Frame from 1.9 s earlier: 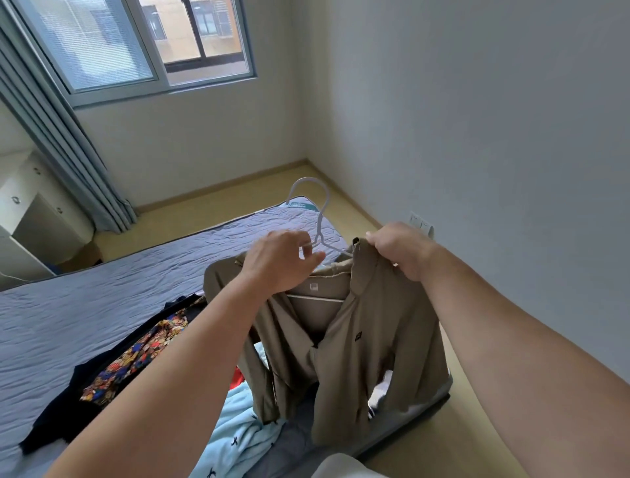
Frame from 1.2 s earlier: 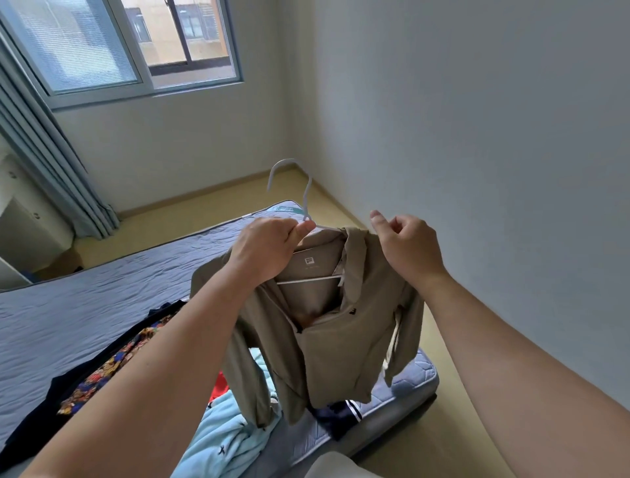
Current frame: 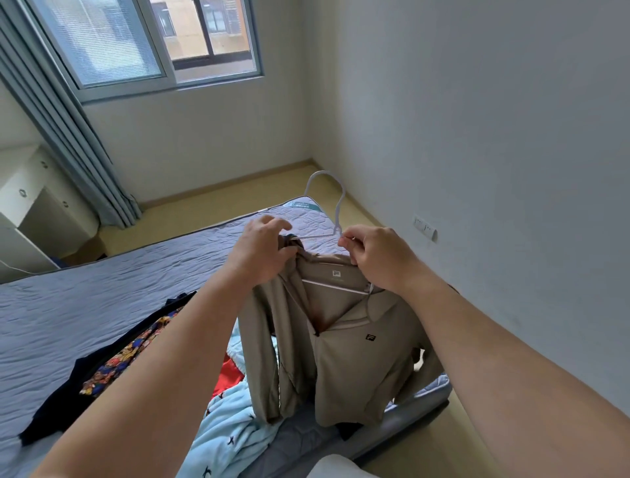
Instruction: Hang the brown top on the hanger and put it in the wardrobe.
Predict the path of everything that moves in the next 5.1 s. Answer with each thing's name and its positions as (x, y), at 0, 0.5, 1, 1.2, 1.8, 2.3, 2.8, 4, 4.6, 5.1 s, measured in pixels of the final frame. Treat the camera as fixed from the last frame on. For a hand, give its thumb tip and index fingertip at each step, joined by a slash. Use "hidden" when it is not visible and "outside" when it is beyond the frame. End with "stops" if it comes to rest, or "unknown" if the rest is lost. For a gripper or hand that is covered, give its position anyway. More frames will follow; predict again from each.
brown zip top: (335, 335) (342, 332) (348, 327) (360, 326) (414, 323) (579, 431) outside hidden hidden hidden
white wire hanger: (335, 244) (348, 246) (358, 240) (375, 237) (472, 219) outside hidden hidden hidden hidden
left hand: (296, 246)/(291, 229) (281, 241)/(277, 234) (261, 249)/(266, 225) (259, 266)/(275, 254) (400, 216)/(422, 180) outside unknown
right hand: (342, 239)/(342, 247) (353, 234)/(359, 244) (354, 223)/(363, 239) (364, 217)/(386, 239) (475, 188)/(481, 219) outside unknown

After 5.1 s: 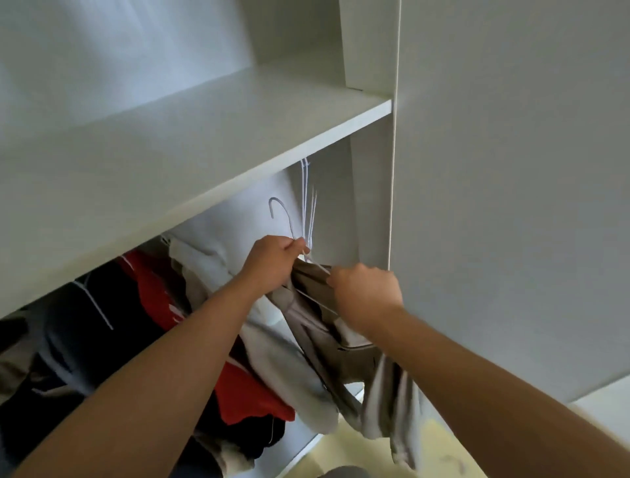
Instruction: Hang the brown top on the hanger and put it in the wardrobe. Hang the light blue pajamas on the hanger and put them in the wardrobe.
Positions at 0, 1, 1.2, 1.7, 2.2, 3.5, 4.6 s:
brown zip top: (340, 345) (276, 305) (267, 300) (266, 293) (259, 278) stops
white wire hanger: (308, 264) (248, 235) (237, 227) (224, 227) (234, 225) (216, 218) (216, 218)
white wire hanger: (305, 202) (305, 202) (305, 202) (305, 202) (303, 205) (297, 208) (302, 238)
left hand: (302, 239)/(309, 253) (236, 211)/(251, 224) (222, 200)/(236, 213) (207, 203)/(217, 210) (227, 213)/(221, 215) (296, 212)/(298, 219) (332, 247)/(332, 260)
right hand: (346, 285)/(339, 285) (283, 284)/(287, 284) (267, 272)/(273, 279) (259, 260)/(262, 268) (282, 236)/(289, 245) (317, 223)/(317, 232) (364, 261)/(346, 288)

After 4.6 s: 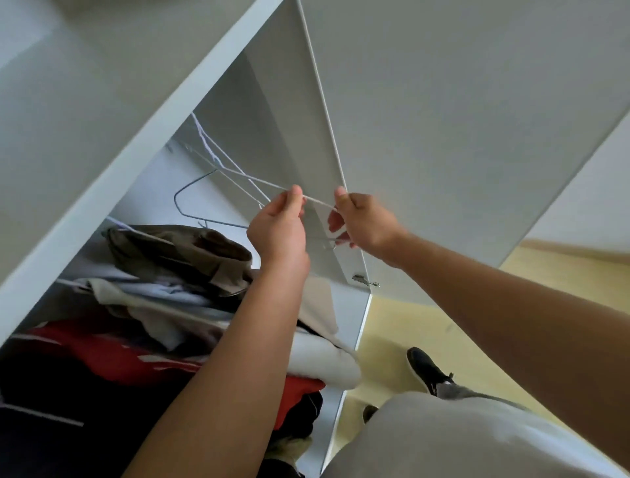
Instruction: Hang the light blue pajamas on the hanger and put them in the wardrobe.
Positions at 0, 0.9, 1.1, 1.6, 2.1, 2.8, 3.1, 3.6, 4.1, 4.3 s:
white wire hanger: (258, 197) outside outside outside hidden hidden hidden outside outside outside
left hand: (297, 189)/(307, 201) outside outside outside outside outside outside outside outside outside
right hand: (338, 186)/(333, 224) outside outside outside unknown

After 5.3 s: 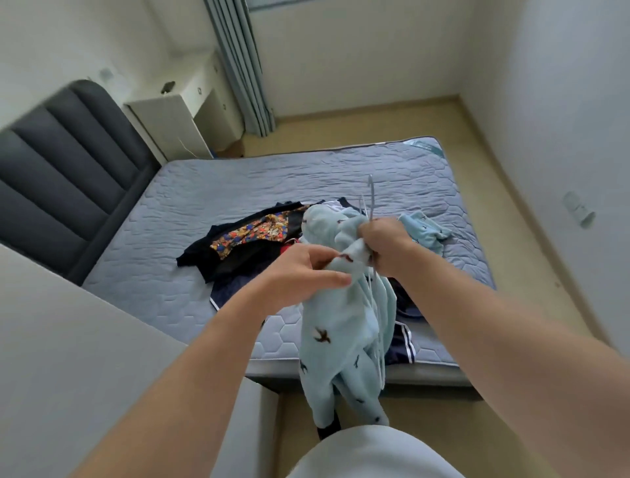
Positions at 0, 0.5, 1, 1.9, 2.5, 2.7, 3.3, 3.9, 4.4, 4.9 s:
white wire hanger: (372, 246) (395, 198) (431, 164) (501, 283) (450, 190) (429, 145) (412, 131) (358, 185) (371, 185) (382, 212)
light blue bird-print pajama top: (343, 315) (375, 275) (403, 276) (407, 256) (354, 274) (352, 283) (341, 276) (339, 252) (366, 263) (362, 261)
left hand: (351, 281)/(353, 273) (337, 249)/(330, 247) (359, 240)/(359, 230) (392, 143)/(408, 133) (369, 177)/(385, 166) (363, 186)/(379, 166) (324, 191)/(338, 166) (278, 120)/(283, 89) (273, 159)/(284, 132) (275, 147)/(289, 119)
right hand: (360, 237)/(348, 232) (394, 206)/(370, 203) (439, 187)/(413, 173) (489, 248)/(492, 261) (506, 174)/(465, 174) (506, 156)/(456, 175) (449, 149)/(448, 180) (383, 190)/(381, 213) (410, 179)/(406, 211) (390, 208)/(394, 227)

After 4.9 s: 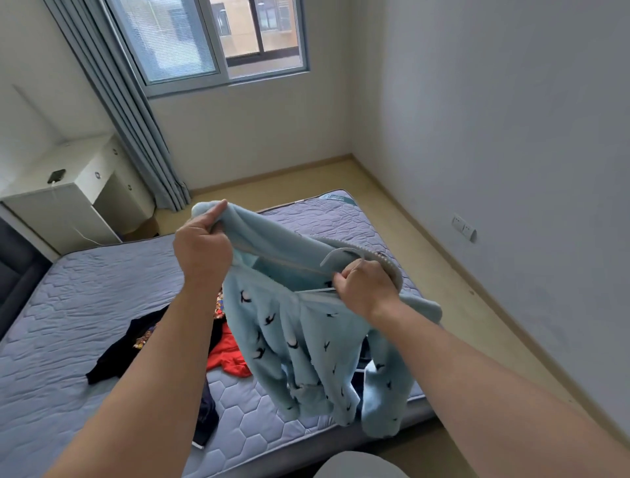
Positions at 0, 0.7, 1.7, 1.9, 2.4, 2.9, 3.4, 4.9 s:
white wire hanger: (330, 274) (346, 273) (390, 258) (400, 246) (392, 241) (415, 230) (415, 246) (518, 296)
light blue bird-print pajama top: (315, 320) (348, 342) (367, 328) (383, 324) (389, 307) (376, 310) (389, 313) (500, 379)
left hand: (212, 233)/(222, 204) (281, 266)/(283, 240) (326, 242)/(331, 254) (329, 259)/(337, 261) (336, 266)/(338, 260) (331, 244)/(338, 243) (335, 249)/(341, 245) (516, 270)/(496, 277)
right hand: (336, 269)/(344, 285) (361, 261)/(359, 271) (380, 251)/(395, 261) (389, 240)/(406, 248) (382, 235)/(400, 242) (462, 249)/(467, 230) (479, 227)/(472, 240) (583, 314)/(594, 328)

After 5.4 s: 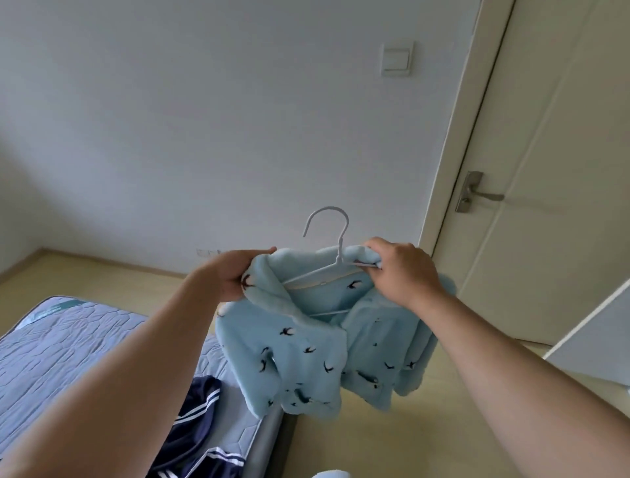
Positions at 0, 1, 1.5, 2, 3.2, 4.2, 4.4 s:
white wire hanger: (337, 271) (549, 270) outside outside outside hidden hidden
light blue bird-print pajama top: (330, 335) (527, 323) (600, 342) outside outside outside outside
left hand: (276, 258)/(284, 268) (509, 259)/(498, 252) outside outside outside unknown
right hand: (361, 261)/(368, 253) (592, 283)/(612, 281) outside outside outside outside unknown

